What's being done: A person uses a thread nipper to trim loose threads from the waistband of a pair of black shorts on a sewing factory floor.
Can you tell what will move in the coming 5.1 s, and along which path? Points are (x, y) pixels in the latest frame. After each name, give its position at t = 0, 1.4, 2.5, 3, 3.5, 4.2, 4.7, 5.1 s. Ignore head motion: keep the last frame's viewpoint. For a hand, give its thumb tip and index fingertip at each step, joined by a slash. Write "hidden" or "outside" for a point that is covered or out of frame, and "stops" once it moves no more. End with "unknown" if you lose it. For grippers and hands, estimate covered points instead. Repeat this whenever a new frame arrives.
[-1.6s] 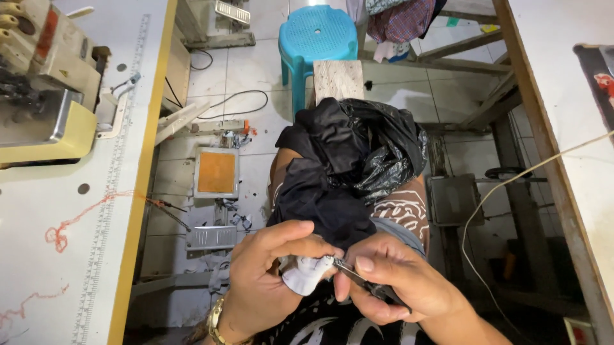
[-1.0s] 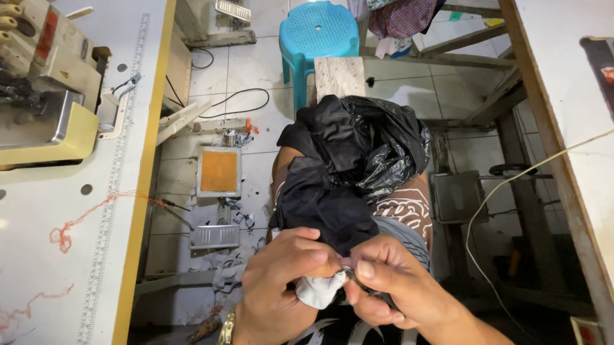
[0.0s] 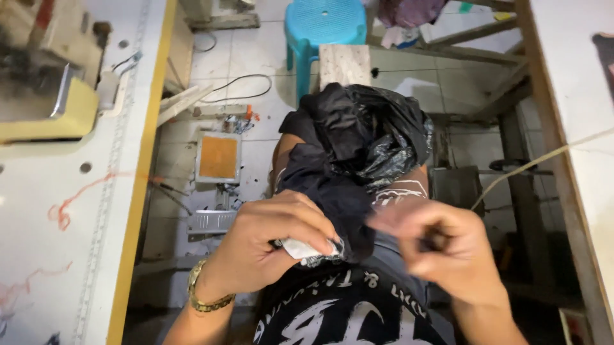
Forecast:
black shorts: (326, 196) (317, 203) (337, 189) (328, 177) (360, 193) (357, 199) (345, 184) (346, 191)
white elastic band: (309, 249) (327, 269) (325, 223) (345, 241) (229, 176) (279, 195) (278, 205) (336, 221)
left hand: (323, 237)/(331, 250) (313, 235)/(272, 232) (348, 246)/(346, 225) (358, 233)/(358, 228) (183, 157)/(182, 155) (349, 222)/(351, 215) (360, 221)/(359, 203) (326, 209)/(330, 191)
right hand: (404, 256)/(396, 234) (357, 263)/(391, 271) (398, 223)/(389, 203) (354, 249)/(371, 241) (471, 179)/(508, 205) (402, 196)/(398, 193) (358, 230)/(392, 243) (364, 213)/(390, 227)

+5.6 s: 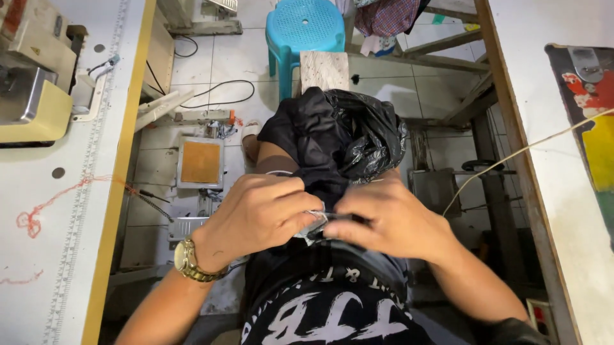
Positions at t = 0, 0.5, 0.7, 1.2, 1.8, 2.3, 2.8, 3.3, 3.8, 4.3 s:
black shorts: (324, 196) (320, 202) (325, 205) (337, 211) (335, 200) (332, 204) (326, 199) (327, 201) (358, 206) (353, 199)
white elastic band: (312, 227) (266, 198) (292, 214) (306, 204) (308, 218) (301, 210) (327, 233) (334, 264) (199, 193) (146, 180)
left hand: (321, 213)/(318, 212) (244, 193)/(251, 192) (275, 205)/(281, 198) (306, 198)/(319, 190) (290, 186)/(292, 190) (283, 211)/(290, 201) (335, 230)/(342, 221) (344, 243)/(322, 244) (133, 171)/(128, 194) (55, 166)/(74, 169)
right hand: (327, 228)/(340, 223) (356, 239)/(399, 237) (352, 207)/(385, 215) (353, 214)/(366, 211) (338, 238)/(367, 248) (364, 217)/(370, 218) (363, 232)/(380, 223) (343, 264)/(364, 260) (451, 212)/(484, 226) (411, 199)/(395, 193)

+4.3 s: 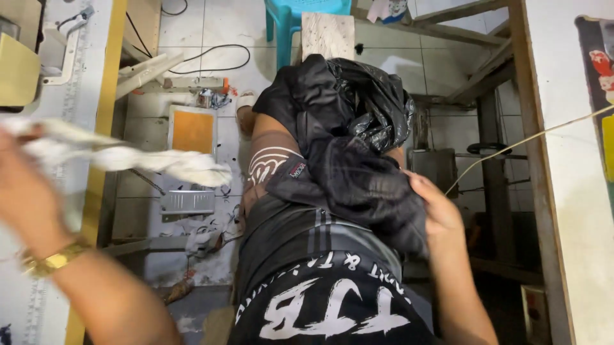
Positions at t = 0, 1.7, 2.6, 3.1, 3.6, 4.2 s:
black shorts: (350, 182) (349, 181) (360, 187) (347, 180) (344, 180) (335, 176)
right hand: (412, 185)/(394, 177) (382, 135)/(386, 127) (381, 152)/(383, 132) (380, 181)/(376, 180) (381, 192)/(370, 185) (394, 163)/(383, 167)

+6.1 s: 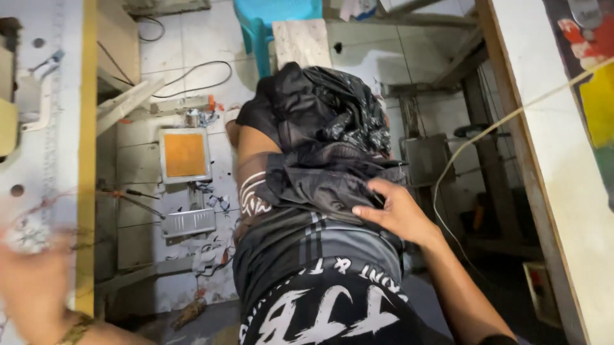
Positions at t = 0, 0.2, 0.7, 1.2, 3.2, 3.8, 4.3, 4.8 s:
black shorts: (326, 182) (321, 182) (304, 147) (295, 187) (304, 193) (288, 187) (297, 181) (302, 185)
left hand: (97, 221)/(53, 193) (206, 197)/(196, 170) (199, 129)/(201, 107) (232, 273)/(237, 254) (34, 250)/(67, 212) (277, 212)/(283, 204) unknown
right hand: (356, 209)/(359, 191) (360, 218)/(350, 215) (403, 148)/(409, 137) (450, 199)/(435, 187) (376, 162)/(375, 166) (311, 207)/(312, 172) (334, 192)/(332, 191) (341, 190)/(338, 186)

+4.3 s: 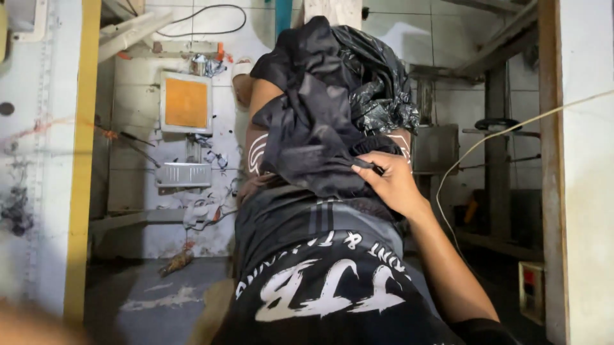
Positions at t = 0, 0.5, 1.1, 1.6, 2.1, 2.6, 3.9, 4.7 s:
black shorts: (317, 149) (320, 154) (322, 151) (328, 151) (316, 89) (338, 160) (315, 144) (307, 150)
right hand: (354, 166)/(351, 165) (360, 166)/(358, 161) (378, 182)/(376, 187) (381, 203)/(376, 204) (442, 115)/(432, 118) (503, 246)/(491, 229) (329, 178)/(329, 177) (330, 173)/(330, 173)

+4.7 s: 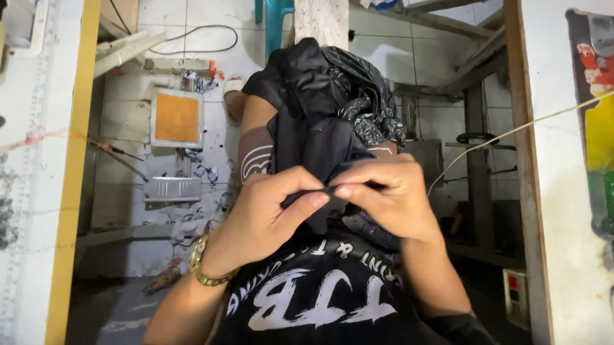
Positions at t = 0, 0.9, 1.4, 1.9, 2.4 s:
black shorts: (317, 163) (320, 163) (326, 169) (314, 177) (317, 174)
left hand: (322, 196)/(320, 198) (327, 206)/(327, 177) (289, 169)/(292, 166) (221, 206)/(226, 189) (291, 187)/(290, 189)
right hand: (338, 184)/(338, 185) (339, 186)/(332, 188) (333, 213)/(341, 198) (336, 213)/(333, 204) (340, 212)/(340, 209)

